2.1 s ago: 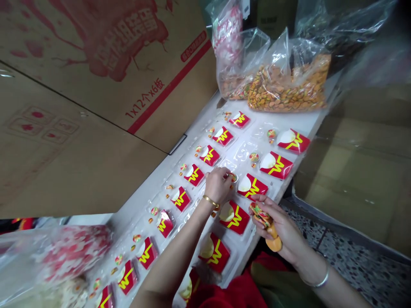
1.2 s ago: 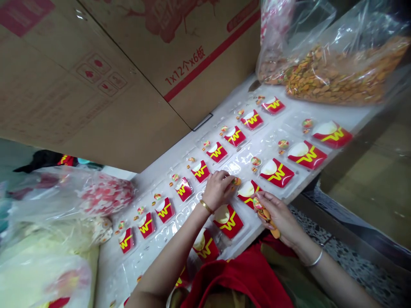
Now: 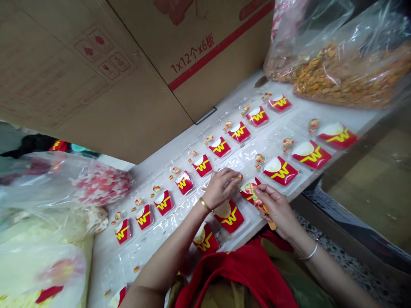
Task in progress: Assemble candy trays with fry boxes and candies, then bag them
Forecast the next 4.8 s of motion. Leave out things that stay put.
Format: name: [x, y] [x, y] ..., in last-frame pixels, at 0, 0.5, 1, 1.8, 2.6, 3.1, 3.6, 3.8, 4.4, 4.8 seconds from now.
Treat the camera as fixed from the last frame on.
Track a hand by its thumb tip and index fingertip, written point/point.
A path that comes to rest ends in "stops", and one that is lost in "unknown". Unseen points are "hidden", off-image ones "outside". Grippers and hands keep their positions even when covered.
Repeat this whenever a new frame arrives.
handful of orange pizza-shaped gummies: [262, 206] [251, 230] [234, 234] [208, 250] [182, 273] [166, 296] [155, 297] [156, 297] [150, 303] [147, 307]
round pizza-shaped gummy: hidden [213, 196] [215, 200] [218, 205] stops
round pizza-shaped gummy: hidden hidden [219, 218] [188, 228] [188, 234] [188, 237] stops
round pizza-shaped gummy: hidden hidden hidden hidden hidden hidden [132, 289] [136, 275] [144, 271] hidden
round pizza-shaped gummy: hidden hidden hidden hidden hidden hidden [141, 287] [142, 289] [134, 296] [133, 301]
left hand: [241, 185]/[245, 178] [212, 197]/[210, 195] [217, 213]/[217, 207] [192, 232]/[193, 226] [163, 256]/[164, 247] [146, 294]/[155, 280] [129, 289]/[134, 278] [131, 276]/[136, 272] [142, 279]/[150, 271] [132, 298]/[136, 286]
right hand: [256, 190]/[256, 194] [239, 211]/[238, 209] [222, 221]/[224, 218] [197, 236]/[200, 224] [170, 240]/[165, 259] [152, 267]/[154, 291] [135, 287]/[150, 285] [137, 286]/[150, 287] [132, 289]/[145, 297] [129, 295]/outside

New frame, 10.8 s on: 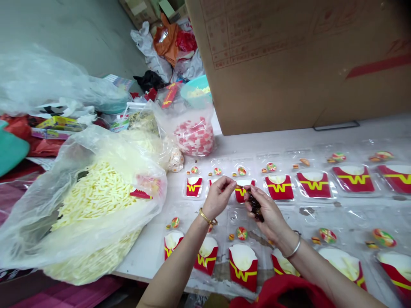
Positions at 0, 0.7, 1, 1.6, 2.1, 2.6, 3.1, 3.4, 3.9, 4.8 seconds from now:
handful of dark cola-bottle gummies: [254, 204] [261, 207] [261, 206] [282, 206] [289, 206] [323, 213] [338, 210] [364, 208] [389, 213] outside
small cola-bottle gummy: [234, 182] [223, 164] [220, 158] [220, 158] [220, 158] [220, 158] [220, 158] [220, 158] [220, 158] hidden
small cola-bottle gummy: hidden hidden [255, 189] [240, 159] [244, 158] [244, 158] [244, 158] [244, 158] [244, 158] hidden
left hand: [235, 182]/[234, 186] [232, 160]/[229, 161] [258, 189]/[258, 191] [241, 161]/[243, 162] [279, 187]/[274, 189] [272, 154]/[274, 155] [331, 186]/[320, 190] [316, 148]/[311, 151] [345, 153]/[333, 154] [359, 143]/[355, 141]
right hand: [253, 189]/[247, 189] [259, 187]/[249, 193] [260, 185]/[252, 195] [277, 189]/[268, 185] [287, 190]/[276, 180] [319, 194]/[306, 181] [335, 193]/[321, 175] [363, 187]/[353, 188] [392, 192]/[379, 187] outside

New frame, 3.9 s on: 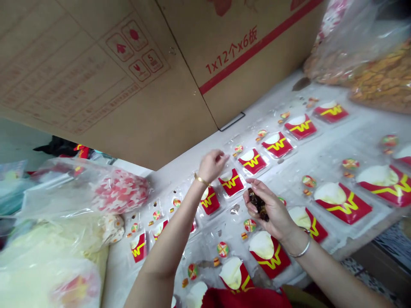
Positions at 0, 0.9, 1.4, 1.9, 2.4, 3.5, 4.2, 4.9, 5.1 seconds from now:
handful of dark cola-bottle gummies: [258, 204] [286, 189] [297, 183] [316, 177] [324, 171] [350, 160] [379, 154] [402, 157] [401, 150]
left hand: [230, 159]/[227, 161] [240, 142]/[239, 140] [286, 161]/[279, 162] [284, 131]/[283, 134] [267, 123]/[266, 122] [282, 98]/[278, 101] [354, 104]/[340, 110] [313, 78]/[310, 81] [355, 88]/[349, 92]
right hand: [254, 186]/[250, 183] [285, 171]/[275, 173] [301, 161]/[287, 166] [315, 157]/[299, 159] [325, 150]/[311, 153] [351, 141]/[337, 144] [385, 133]/[369, 133] [402, 138]/[374, 143] [410, 130]/[384, 131]

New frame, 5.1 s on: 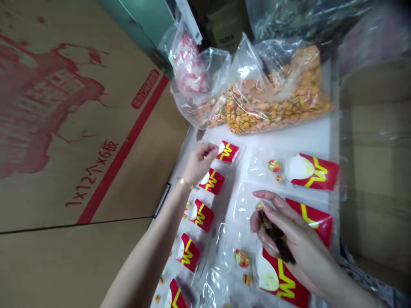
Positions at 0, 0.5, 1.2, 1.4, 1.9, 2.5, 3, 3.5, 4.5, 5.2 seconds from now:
handful of dark cola-bottle gummies: [275, 236] [309, 251] [333, 265] [326, 299] outside outside outside outside outside outside
left hand: [219, 153]/[221, 154] [266, 189]/[267, 191] [275, 187]/[276, 172] [306, 277]/[308, 260] [248, 208]/[245, 205] outside [229, 267]/[228, 267] outside outside outside
right hand: [267, 205]/[258, 199] [297, 211]/[282, 210] [317, 223]/[311, 241] [306, 245]/[301, 267] [321, 305]/[291, 281] outside/[270, 294] outside unknown

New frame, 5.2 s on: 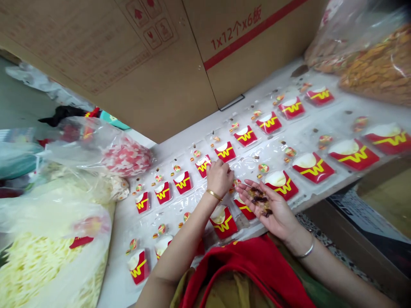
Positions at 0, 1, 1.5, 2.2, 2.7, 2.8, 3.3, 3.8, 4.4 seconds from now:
handful of dark cola-bottle gummies: [259, 201] [237, 212] [226, 219] [211, 225] [211, 218] [209, 218] [194, 230] [190, 233] [182, 238]
left hand: [232, 171]/[230, 173] [204, 192]/[206, 192] [215, 208]/[218, 202] [188, 215]/[190, 211] [185, 211]/[185, 207] [186, 216]/[187, 208] [154, 230]/[156, 224] [159, 227]/[161, 219] [172, 249]/[175, 243]
right hand: [258, 184]/[250, 181] [235, 194]/[225, 193] [225, 193]/[210, 199] [208, 199]/[195, 208] [208, 192]/[196, 200] [207, 192]/[193, 200] [189, 203]/[177, 213] [184, 205]/[173, 217] [177, 211]/[164, 222]

